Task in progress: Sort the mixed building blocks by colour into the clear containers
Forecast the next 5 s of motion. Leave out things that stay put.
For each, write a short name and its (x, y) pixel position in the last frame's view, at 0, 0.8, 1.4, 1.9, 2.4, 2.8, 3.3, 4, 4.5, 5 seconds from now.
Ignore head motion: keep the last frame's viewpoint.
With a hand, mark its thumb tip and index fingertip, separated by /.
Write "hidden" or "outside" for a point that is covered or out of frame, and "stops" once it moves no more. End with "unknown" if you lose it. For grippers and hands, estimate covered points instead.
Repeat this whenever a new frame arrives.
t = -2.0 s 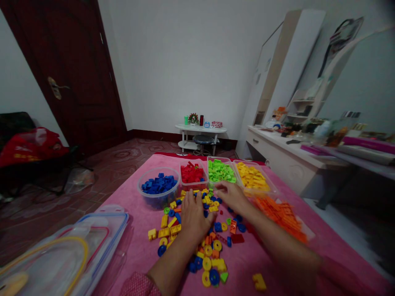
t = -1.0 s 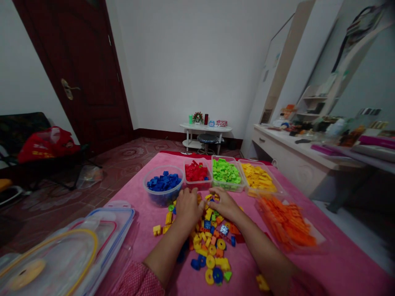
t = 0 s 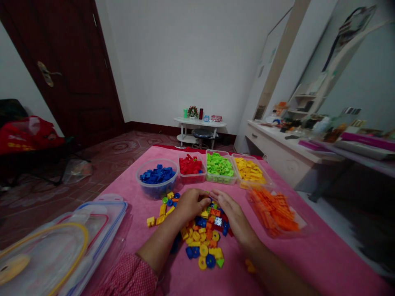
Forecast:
bunch of flat red blocks: hidden (221, 211) (222, 220) (223, 227) (215, 212) hidden hidden hidden (225, 214) (225, 214)
left hand: (210, 200)/(212, 200) (204, 195)/(209, 193) (179, 200)/(180, 192) (200, 207)/(200, 198) (198, 188)/(204, 193) (194, 188)/(197, 196) (194, 188)/(196, 197) (190, 183)/(195, 191) (186, 180)/(193, 186) (188, 181)/(194, 187)
right hand: (221, 196)/(214, 190) (213, 205)/(217, 191) (213, 191)/(213, 186) (214, 194)/(207, 192) (204, 211)/(201, 204) (208, 195)/(204, 192) (201, 193)/(203, 196) (201, 195)/(194, 189) (192, 208)/(193, 206) (193, 192)/(192, 194)

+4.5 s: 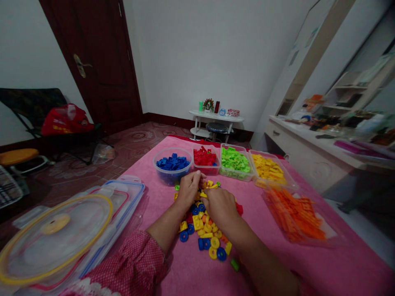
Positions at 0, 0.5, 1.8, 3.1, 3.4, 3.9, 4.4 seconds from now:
handful of yellow blocks: (210, 186) (215, 181) (264, 158) hidden hidden hidden hidden
bunch of flat red blocks: (239, 209) (239, 209) (239, 209) (239, 209) (236, 204) (240, 195) (234, 197)
left hand: (201, 171)/(207, 177) (202, 171)/(208, 179) (204, 173)/(209, 181) (205, 175)/(208, 184) (205, 175)/(208, 184) (208, 177)/(211, 186) (235, 198)/(236, 192)
right hand: (204, 198)/(206, 197) (208, 182)/(207, 184) (257, 161)/(258, 157) (254, 200)/(248, 199) (237, 209)/(231, 202) (236, 187)/(237, 196) (233, 186)/(231, 183)

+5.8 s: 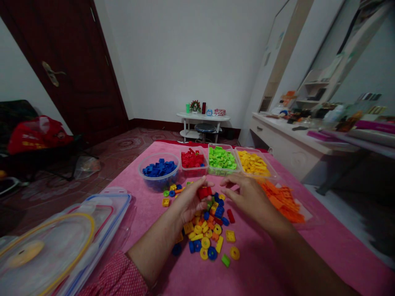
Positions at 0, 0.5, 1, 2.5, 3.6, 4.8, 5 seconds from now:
bunch of flat red blocks: (204, 192) (196, 191) hidden (196, 156) hidden hidden hidden
left hand: (206, 177)/(213, 184) (204, 199)/(205, 199) (203, 220)/(202, 220) (187, 144)/(196, 147) (194, 184)/(195, 188) (196, 200)/(193, 190) (201, 189)/(204, 189)
right hand: (224, 192)/(219, 189) (228, 216)/(218, 212) (225, 217)/(222, 218) (224, 183)/(223, 186) (223, 185)/(223, 189) stops

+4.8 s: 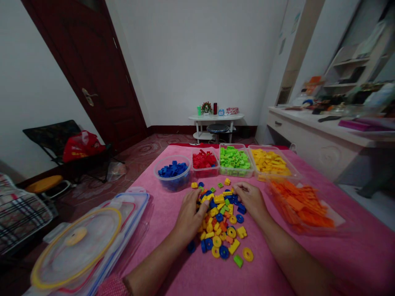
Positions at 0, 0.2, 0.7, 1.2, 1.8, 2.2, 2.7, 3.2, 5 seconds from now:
small green blocks: hidden hidden hidden hidden hidden hidden hidden (231, 195) (217, 190)
left hand: (207, 199)/(203, 189) (210, 189)/(215, 188) (209, 191)/(217, 186) (205, 193)/(216, 191) (220, 205)/(223, 195) (211, 194)/(216, 192) (203, 181)/(207, 184) (203, 182)/(209, 184) (209, 178)/(208, 184)
right hand: (234, 185)/(233, 189) (234, 185)/(232, 190) (228, 188)/(217, 179) (227, 188)/(223, 189) (230, 204)/(226, 204) (235, 168)/(236, 170) (221, 192)/(214, 189) (232, 201)/(230, 197) (214, 183)/(216, 182)

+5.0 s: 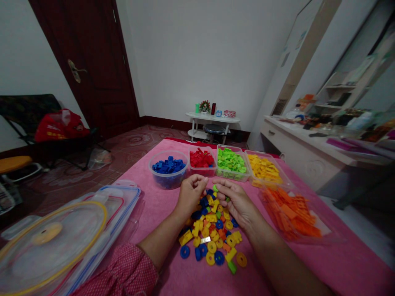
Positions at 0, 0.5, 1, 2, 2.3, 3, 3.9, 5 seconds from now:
pile of mixed building blocks: (209, 227) (209, 227) (204, 231) (216, 217) (206, 227) (216, 223) stops
small green blocks: (217, 192) (235, 164) hidden hidden hidden hidden hidden hidden
small blue block: hidden hidden hidden hidden hidden (229, 193) (228, 183) (178, 163)
left hand: (210, 179)/(207, 185) (204, 180)/(203, 186) (187, 166)/(187, 170) (200, 177)/(199, 182) (199, 177)/(198, 181) (215, 206)/(217, 200) (219, 194)/(220, 192) (186, 165)/(186, 158)
right hand: (216, 185)/(216, 183) (239, 143)/(236, 149) (185, 196)/(185, 186) (185, 260)/(177, 233) (200, 198)/(194, 194) (230, 194)/(229, 194) (229, 187)/(224, 186) (226, 184)/(221, 182)

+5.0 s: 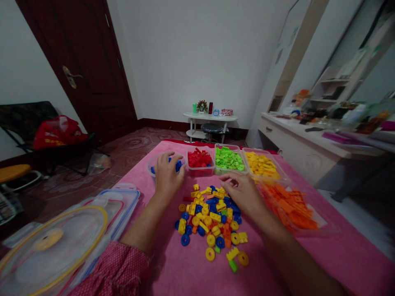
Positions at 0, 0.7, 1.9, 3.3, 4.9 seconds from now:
left hand: (183, 166)/(183, 159) (184, 199)/(187, 199) (199, 190)/(200, 190) (205, 194)/(204, 190) (203, 183)/(208, 180)
right hand: (224, 182)/(219, 181) (217, 195)/(216, 191) (218, 197)/(214, 197) (213, 197)/(209, 188) unknown

